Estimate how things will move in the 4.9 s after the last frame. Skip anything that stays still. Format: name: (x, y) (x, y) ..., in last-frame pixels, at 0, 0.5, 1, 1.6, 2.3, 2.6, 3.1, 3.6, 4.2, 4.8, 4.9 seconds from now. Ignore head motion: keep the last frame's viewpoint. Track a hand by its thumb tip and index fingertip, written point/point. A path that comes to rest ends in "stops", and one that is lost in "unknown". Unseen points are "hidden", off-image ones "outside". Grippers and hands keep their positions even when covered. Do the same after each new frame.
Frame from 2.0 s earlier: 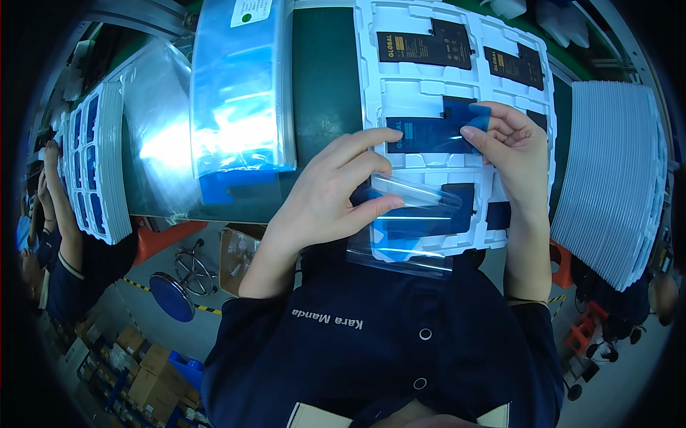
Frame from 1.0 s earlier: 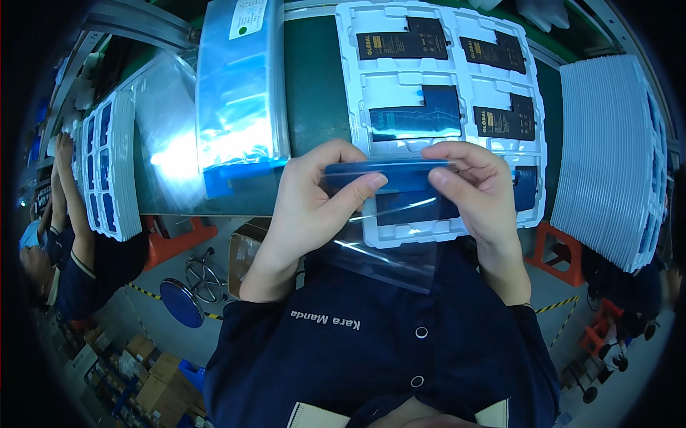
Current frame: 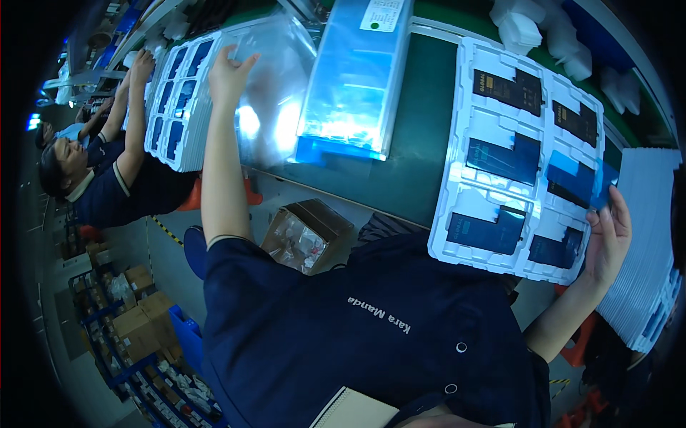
left hand: (259, 57)/(231, 53) (513, 203)/(525, 144) (534, 220)/(543, 157) (533, 218)/(550, 179) (329, 157)/(335, 143) (330, 147)/(336, 138) (337, 143)/(346, 133) (329, 144)/(342, 130) (333, 144)/(337, 135) (339, 149)/(347, 127) (337, 148)/(343, 127)
right hand: (601, 211)/(608, 186) (598, 189)/(605, 176) (588, 192)/(594, 181) (583, 190)/(591, 181) (588, 193)/(596, 181) (588, 193)/(593, 182) stops

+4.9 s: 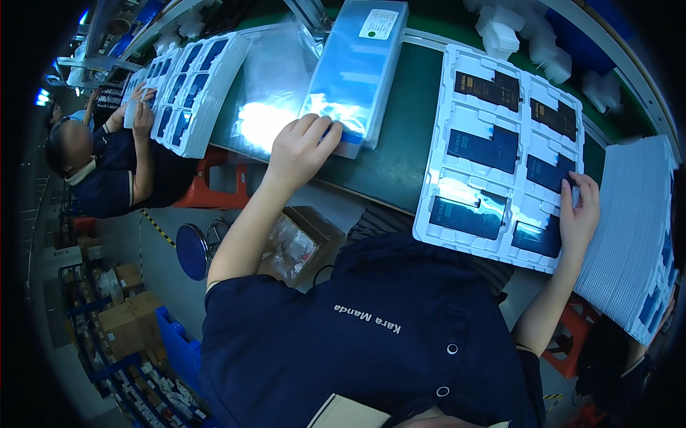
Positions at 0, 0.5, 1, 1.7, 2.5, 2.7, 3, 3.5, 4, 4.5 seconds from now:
stack of blue film sheets: (346, 94) (306, 160) (370, 80) (387, 88) (408, 106) stops
clear sheet with blue films: hidden hidden hidden hidden (387, 104) (390, 98) (382, 73) (473, 160) (504, 89) (481, 58)
left hand: (331, 141)/(338, 121) (265, 188)/(268, 172) outside (336, 146)/(333, 136) (348, 147)/(342, 151) (333, 138)/(331, 126) (332, 134)/(313, 91) (420, 197)/(441, 156) (477, 63)/(486, 45) (460, 39)/(468, 26)
right hand: (567, 184)/(572, 176) (567, 186)/(572, 176) (567, 185)/(572, 177) (565, 186)/(570, 179) (563, 187)/(569, 179) (564, 187)/(571, 179) (541, 197)/(562, 168) (504, 200)/(528, 150) (552, 129)/(551, 113) (504, 99)/(516, 65)

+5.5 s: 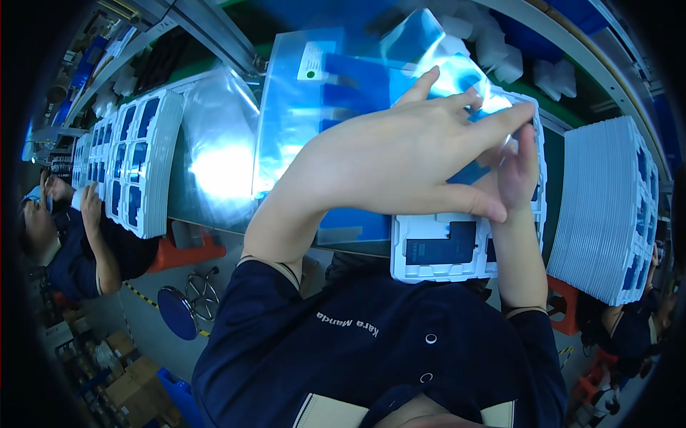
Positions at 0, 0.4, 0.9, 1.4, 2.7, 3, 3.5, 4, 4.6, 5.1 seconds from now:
stack of blue film sheets: (357, 105) (357, 105) (351, 144) (391, 135) (395, 186) (342, 165) (369, 168) stops
clear sheet with blue films: (450, 80) (380, 91) (348, 137) hidden hidden hidden hidden hidden hidden hidden
clear sheet with blue films: hidden hidden hidden hidden hidden hidden (347, 135) (365, 128) (427, 124) (418, 135)
left hand: (488, 187)/(514, 121) (333, 39)/(326, 45) (312, 199)/(318, 201) (382, 226)/(386, 202) (337, 249)/(328, 209) (356, 240)/(354, 243) (326, 172)/(305, 183) (355, 129)/(336, 87) (410, 130)/(420, 114) (401, 126)/(399, 109)
right hand: (526, 133)/(465, 92) (376, 206)/(366, 152) (321, 230)/(336, 166) (356, 168)/(374, 127) (422, 132)/(400, 128) (348, 140)/(309, 116) (440, 163)/(439, 123) (436, 184)/(441, 118) (464, 141)/(465, 123) (465, 140)/(464, 122)

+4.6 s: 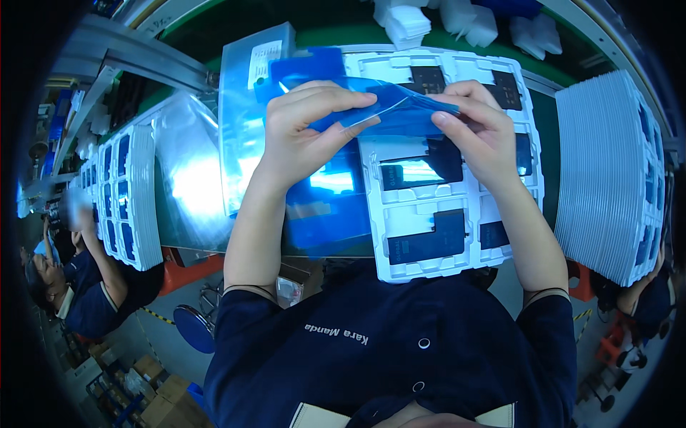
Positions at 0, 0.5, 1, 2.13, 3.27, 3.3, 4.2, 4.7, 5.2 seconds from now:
clear sheet with blue films: (386, 109) (375, 125) (342, 120) (212, 63) (238, 58) (238, 57) (370, 90) (374, 95) (345, 65)
L-shaped blue protective film: hidden hidden hidden hidden hidden hidden (404, 106) (405, 113) (497, 72)
left hand: (368, 120)/(374, 100) (353, 119)/(348, 101) (317, 120)/(324, 82) (242, 74)/(178, 66) (247, 78)/(208, 50) (249, 79)/(214, 49) (373, 128)/(376, 92) (372, 129)/(367, 112) (271, 86)/(328, 81)
right hand: (435, 121)/(432, 100) (432, 121)/(428, 100) (442, 147)/(431, 136) (434, 86)/(435, 71) (432, 91)/(436, 70) (432, 92)/(436, 69) (426, 119)/(420, 93) (429, 126)/(428, 108) (517, 83)/(516, 72)

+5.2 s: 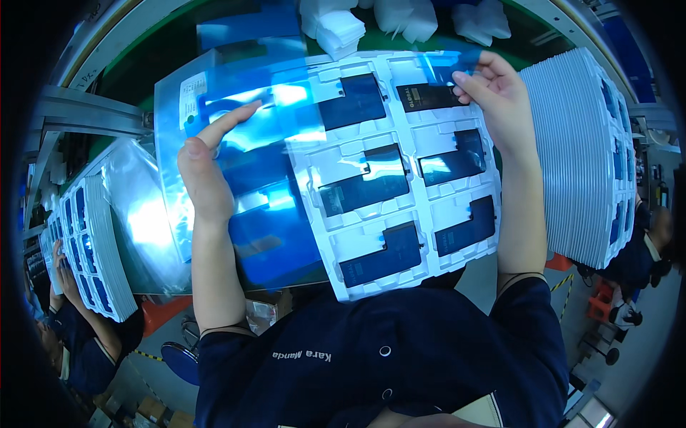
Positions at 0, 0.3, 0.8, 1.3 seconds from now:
clear sheet with blue films: (263, 96) (257, 111) stops
L-shaped blue protective film: (434, 68) (434, 89) (432, 92) (431, 93)
left hand: (186, 141)/(251, 113) (188, 131)/(249, 112) (204, 125)/(252, 113) (206, 124)/(251, 115)
right hand: (459, 78)/(457, 65) (457, 85)/(459, 73) (452, 90)/(455, 78) (450, 92)/(452, 79)

